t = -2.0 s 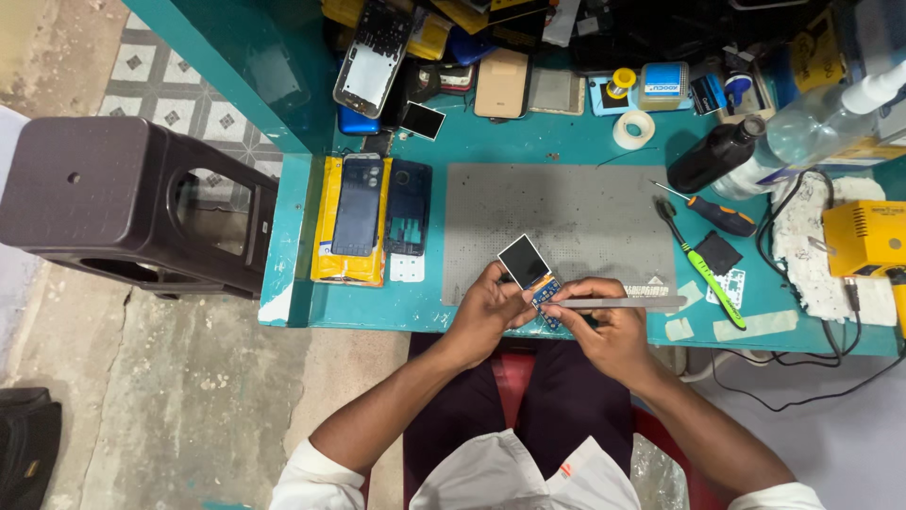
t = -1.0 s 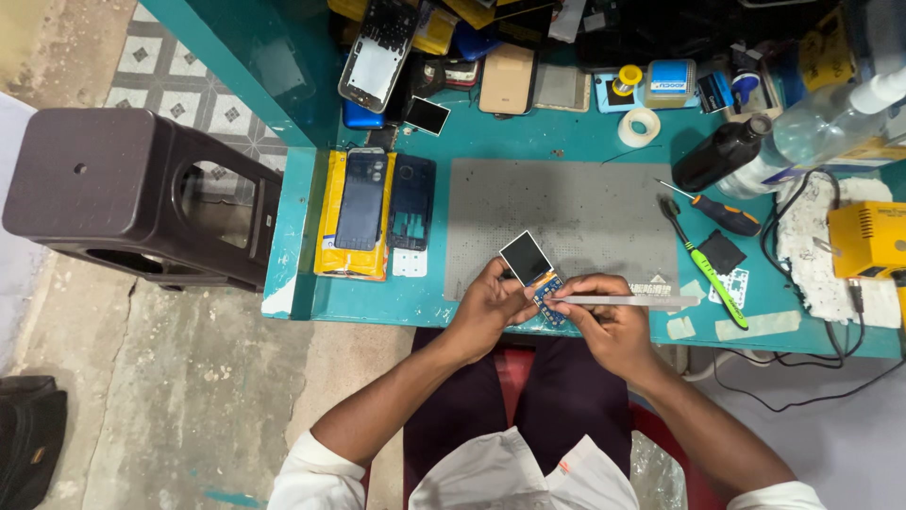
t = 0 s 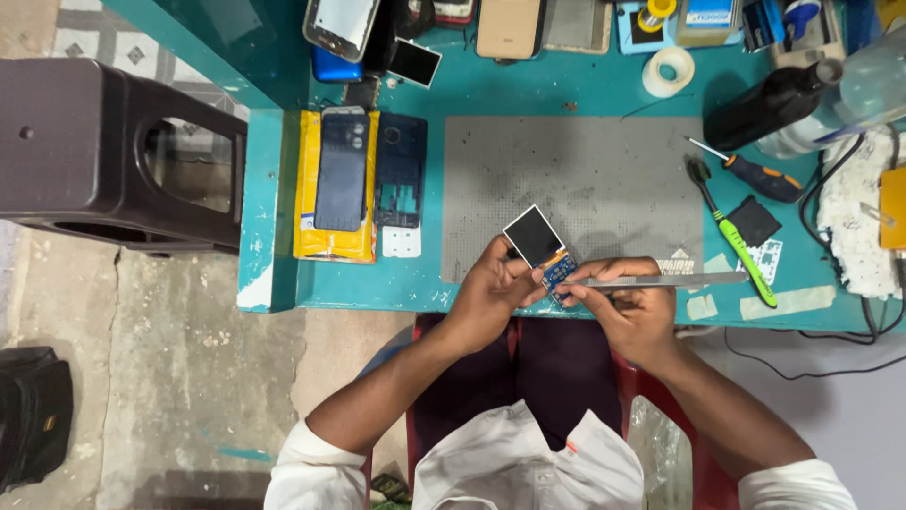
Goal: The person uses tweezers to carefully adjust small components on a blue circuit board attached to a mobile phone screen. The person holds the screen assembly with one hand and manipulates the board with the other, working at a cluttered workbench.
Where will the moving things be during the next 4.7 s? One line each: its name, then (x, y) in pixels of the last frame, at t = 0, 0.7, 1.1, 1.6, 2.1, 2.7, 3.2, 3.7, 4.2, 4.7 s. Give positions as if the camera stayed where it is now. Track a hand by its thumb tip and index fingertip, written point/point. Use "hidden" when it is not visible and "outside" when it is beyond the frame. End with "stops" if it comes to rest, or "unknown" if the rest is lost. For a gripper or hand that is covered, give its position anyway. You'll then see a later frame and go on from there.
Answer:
phone screen with blue circuit board: (544, 252) (542, 215) (541, 217) (542, 227) (541, 232) (542, 238) (541, 243) (538, 247) stops
metal tweezers: (657, 280) (674, 271) (666, 265) (651, 278) (647, 280) (643, 283) (638, 282) (630, 282) stops
left hand: (539, 273)/(537, 244) (534, 244)/(528, 203) (534, 243)/(530, 205) (536, 249)/(530, 214) (534, 255)/(529, 219) (536, 261)/(531, 232) (536, 261)/(534, 233) (532, 264)/(530, 244) (530, 266)/(528, 241) (532, 265)/(527, 250)
right hand: (584, 288)/(605, 269) (573, 266)/(606, 251) (563, 255)/(595, 251) (554, 259)/(584, 257) (552, 260)/(583, 259) (555, 270)/(581, 266) (548, 268)/(574, 265) (547, 273)/(570, 268) stops

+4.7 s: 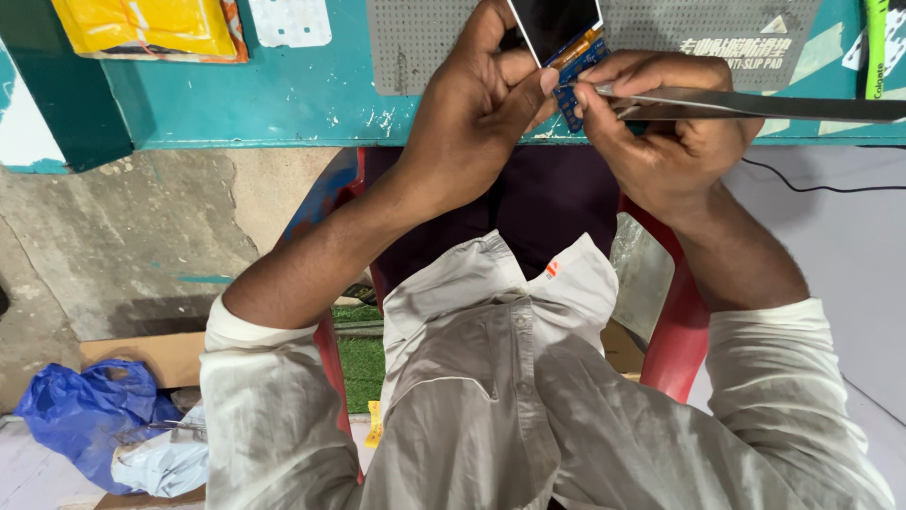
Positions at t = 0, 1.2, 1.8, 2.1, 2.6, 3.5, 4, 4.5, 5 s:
phone screen with blue circuit board: (568, 38) (566, 40) (567, 37) (568, 38) (566, 38) (564, 37) (565, 36) (569, 38) (573, 197)
metal tweezers: (745, 106) (735, 112) (736, 113) (737, 112) (734, 112) (735, 114) (740, 113) (737, 119) (680, 272)
left hand: (554, 73)/(546, 39) (552, 72)/(549, 4) (551, 72)/(550, 2) (554, 73)/(559, 7) (552, 70)/(556, 3) (548, 75)/(548, 2) (547, 77)/(545, 9) (552, 76)/(556, 18) (567, 229)/(572, 193)
right hand: (577, 82)/(623, 76) (578, 90)/(622, 85) (578, 91)/(621, 86) (574, 87)/(619, 82) (577, 89)/(619, 88) (574, 82)/(621, 81) (574, 76)/(622, 73) (577, 86)/(625, 81) (587, 244)/(623, 242)

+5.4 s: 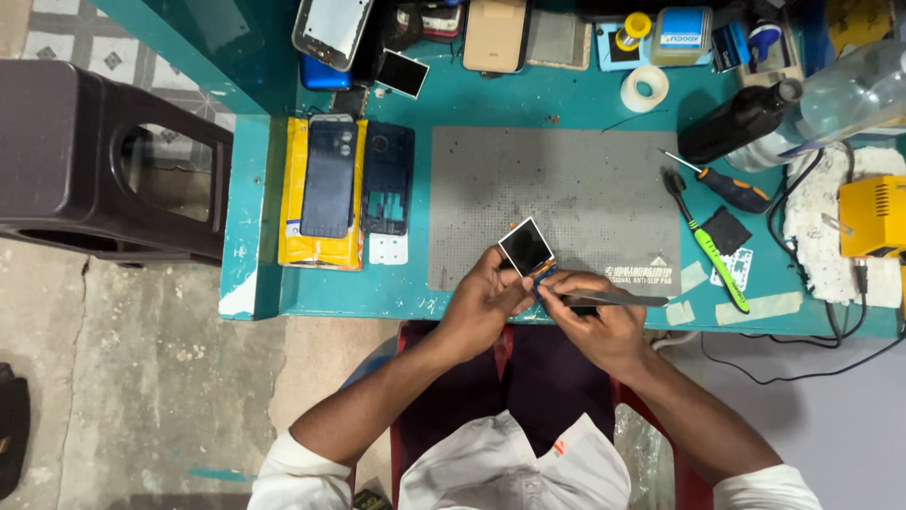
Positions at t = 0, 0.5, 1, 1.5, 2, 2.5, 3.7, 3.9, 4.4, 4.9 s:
phone screen with blue circuit board: (532, 258) (538, 254) (555, 234) (561, 211) (554, 183) (546, 155) (496, 82) stops
metal tweezers: (606, 296) (611, 287) (660, 261) (682, 232) (674, 195) (672, 163) (636, 82) (630, 83) (628, 91) (623, 93)
left hand: (529, 280)/(531, 256) (534, 278)/(536, 256) (550, 257)/(549, 226) (556, 237)/(556, 209) (551, 210)/(546, 181) (544, 180)/(540, 147) (493, 110)/(488, 74) (493, 110)/(488, 75) (489, 107)/(485, 69) (488, 106)/(485, 76)
right hand: (544, 291)/(562, 282) (548, 290)/(565, 279) (584, 276)/(602, 261) (612, 247)/(620, 225) (608, 222)/(620, 200) (604, 189)/(623, 165) (551, 122)/(578, 84) stops

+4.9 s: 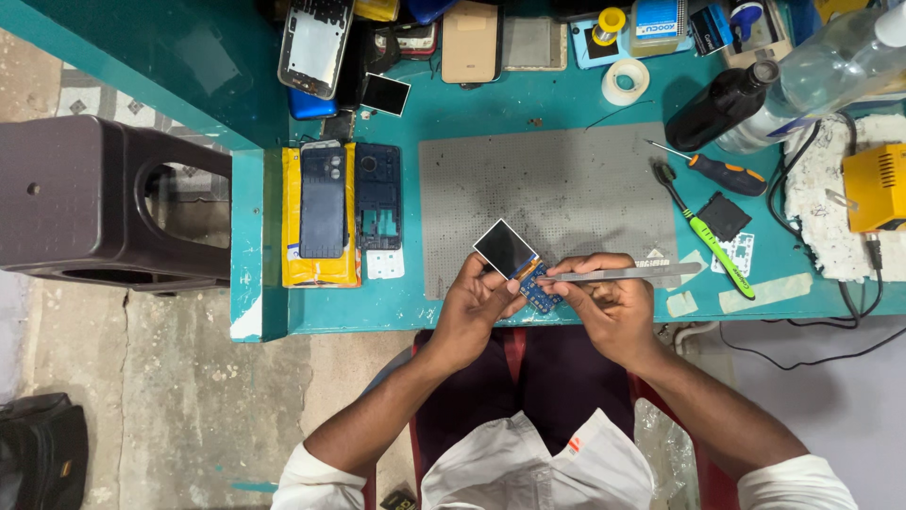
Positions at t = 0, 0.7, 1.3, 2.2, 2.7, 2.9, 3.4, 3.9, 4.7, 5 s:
phone screen with blue circuit board: (518, 262) (517, 261) (517, 259) (519, 256) (522, 232) (526, 233) (529, 232) (532, 244) (527, 255) (526, 258)
metal tweezers: (617, 273) (612, 283) (609, 281) (613, 287) (646, 258) (649, 259) (642, 262) (632, 278) (623, 279) (621, 283)
left hand: (516, 281)/(514, 259) (516, 280)/(514, 259) (516, 279)/(514, 256) (515, 276)/(512, 250) (517, 259)/(512, 223) (520, 260)/(515, 226) (523, 261)/(519, 230) (527, 271)/(526, 246) (524, 280)/(518, 244) (522, 282)/(518, 250)
right hand: (564, 287)/(577, 266) (555, 292)/(569, 275) (552, 295)/(566, 276) (551, 295)/(568, 279) (564, 269)/(593, 249) (561, 269)/(595, 253) (556, 267)/(589, 253) (545, 270)/(580, 261) (545, 283)/(573, 271) (545, 286)/(571, 274)

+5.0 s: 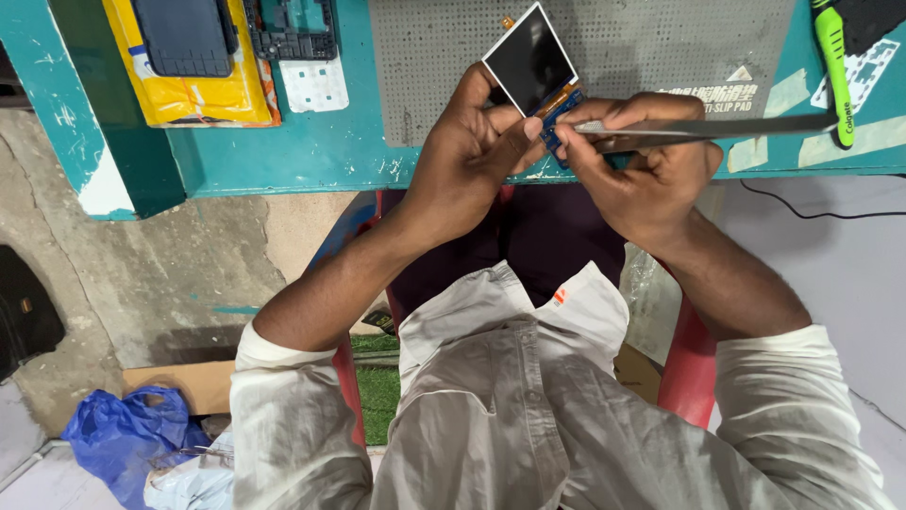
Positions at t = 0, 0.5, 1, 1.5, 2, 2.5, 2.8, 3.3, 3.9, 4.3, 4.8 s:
phone screen with blue circuit board: (544, 82) (541, 88) (541, 91) (538, 97) (539, 98) (537, 101) (539, 105) (538, 106) (533, 105) stops
metal tweezers: (699, 129) (695, 124) (693, 120) (746, 100) (752, 142) (740, 111) (729, 126) (718, 135) (707, 131) (711, 129) (700, 133)
left hand: (535, 123)/(533, 68) (532, 127)/(530, 80) (533, 130)/(529, 80) (527, 131)/(522, 86) (534, 137)/(520, 80) (528, 134)/(512, 89) (524, 133)/(516, 86) (524, 136)/(513, 93) (530, 136)/(507, 82) stops
right hand: (571, 131)/(620, 112) (569, 134)/(617, 114) (563, 125)/(610, 102) (645, 116)/(709, 93) (636, 130)/(692, 116) (651, 117)/(693, 99) (641, 121)/(673, 105) (621, 127)/(650, 114) (613, 111)/(673, 96) (615, 127)/(676, 113) (584, 122)/(644, 107)

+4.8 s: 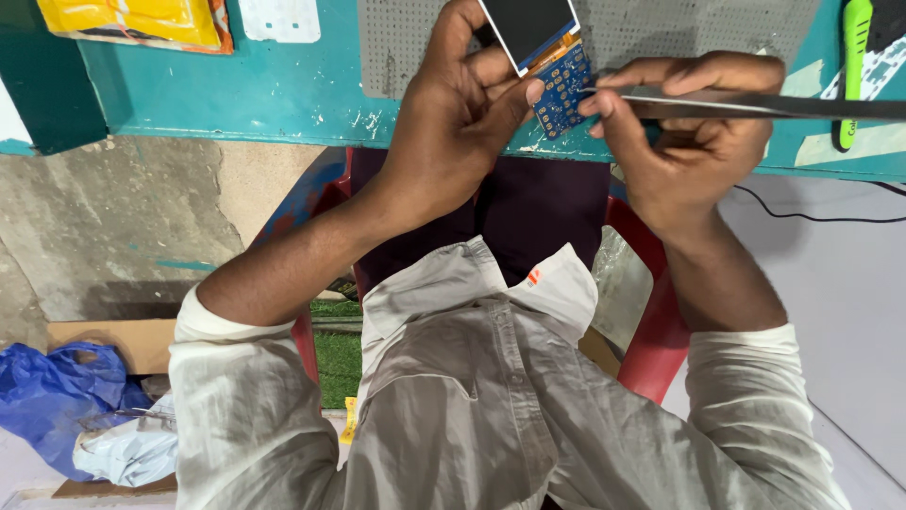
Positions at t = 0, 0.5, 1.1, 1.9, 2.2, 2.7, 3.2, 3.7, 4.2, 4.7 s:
metal tweezers: (750, 103) (767, 77) (756, 105) (750, 107) (746, 113) (742, 116) (740, 122) (746, 112) stops
left hand: (536, 84)/(516, 11) (536, 84)/(516, 8) (536, 82)/(515, 6) (537, 84)/(515, 1) (539, 81)/outside (534, 86)/outside (547, 86)/(518, 16) (546, 85)/(521, 32) (546, 87)/(522, 38) (546, 87)/(520, 30)
right hand: (607, 74)/(688, 62) (645, 74)/(718, 60) (633, 84)/(700, 67) (622, 90)/(685, 70) (617, 91)/(669, 77) (605, 100)/(659, 84) (603, 98)/(654, 87) (593, 87)/(653, 77) (592, 82)/(653, 71) (593, 78)/(654, 67)

